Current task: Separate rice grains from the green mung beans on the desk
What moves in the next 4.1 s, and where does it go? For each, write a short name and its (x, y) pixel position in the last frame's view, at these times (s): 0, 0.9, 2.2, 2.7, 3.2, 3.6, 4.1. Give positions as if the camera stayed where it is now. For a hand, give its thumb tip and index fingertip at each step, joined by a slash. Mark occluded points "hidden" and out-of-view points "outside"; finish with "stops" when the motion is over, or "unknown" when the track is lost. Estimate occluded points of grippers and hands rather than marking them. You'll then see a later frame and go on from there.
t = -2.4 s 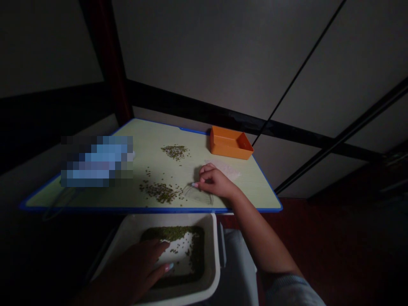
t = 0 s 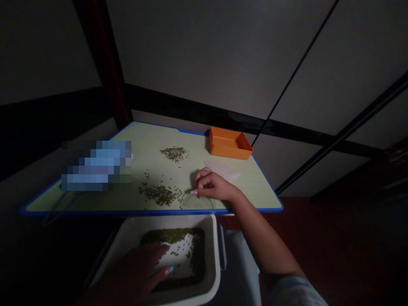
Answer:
right hand: (190, 197)/(202, 198) (191, 195)/(204, 196) (194, 189)/(206, 193) (193, 193)/(204, 195) (192, 191)/(205, 194) (190, 192)/(204, 194) (185, 191)/(201, 192)

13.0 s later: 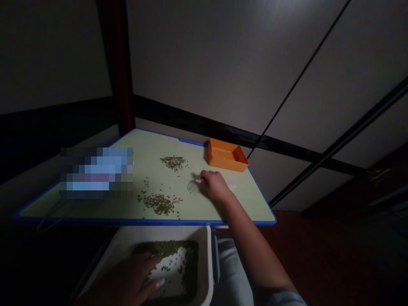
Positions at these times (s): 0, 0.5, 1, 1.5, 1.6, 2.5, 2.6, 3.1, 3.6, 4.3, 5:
clear plastic protractor: (198, 186) (194, 196) (192, 191) (192, 195) (192, 195) (192, 203) (191, 203) (191, 207) (189, 209) (190, 211) (185, 208)
right hand: (200, 180)/(200, 181) (194, 189)/(195, 191) (195, 185)/(196, 187) (190, 185)/(192, 189) (189, 187)/(192, 191) (187, 195)/(192, 197) (187, 195)/(192, 197) (185, 198)/(191, 200) (186, 201)/(190, 203) (184, 203)/(193, 206) (177, 203)/(190, 205)

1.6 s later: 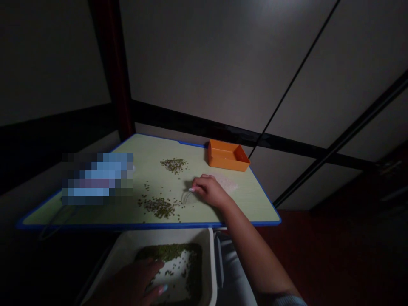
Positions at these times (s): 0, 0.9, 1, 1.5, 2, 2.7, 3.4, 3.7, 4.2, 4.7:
clear plastic protractor: (193, 197) (193, 205) (193, 205) (193, 209) (190, 211) (191, 213) (187, 210) (192, 205) (195, 198) (190, 201)
right hand: (190, 189)/(193, 193) (189, 197)/(194, 199) (188, 197)/(194, 199) (187, 200)/(192, 202) (188, 203)/(192, 205) (185, 205)/(195, 208) (178, 206)/(192, 207) (185, 200)/(199, 203) (191, 192)/(202, 197) (185, 196)/(198, 200)

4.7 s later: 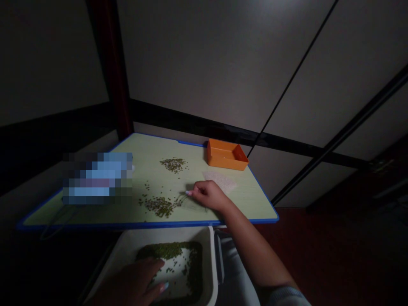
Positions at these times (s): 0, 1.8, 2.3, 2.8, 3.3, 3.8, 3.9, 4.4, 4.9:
clear plastic protractor: (191, 201) (175, 190) (198, 187) (200, 197) (200, 206) (208, 202) (210, 201) (212, 196) (208, 186)
right hand: (185, 195)/(198, 199) (173, 183)/(181, 185) (196, 181)/(201, 185) (196, 188)/(207, 193) (195, 198)/(203, 203) (206, 195)/(211, 200) (208, 194)/(213, 200) (212, 189)/(216, 193) (206, 182)/(211, 183)

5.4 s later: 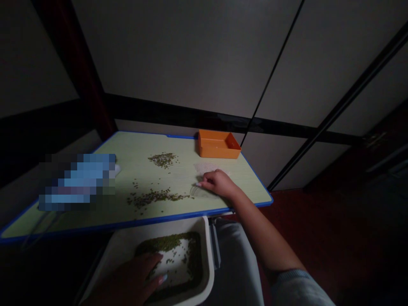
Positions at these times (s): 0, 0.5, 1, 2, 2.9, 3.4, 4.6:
clear plastic protractor: (202, 191) (203, 197) (199, 203) (206, 194) (202, 192) stops
right hand: (199, 185)/(206, 189) (197, 191)/(207, 194) (194, 196)/(205, 199) (205, 188)/(210, 194) (199, 187)/(206, 193) stops

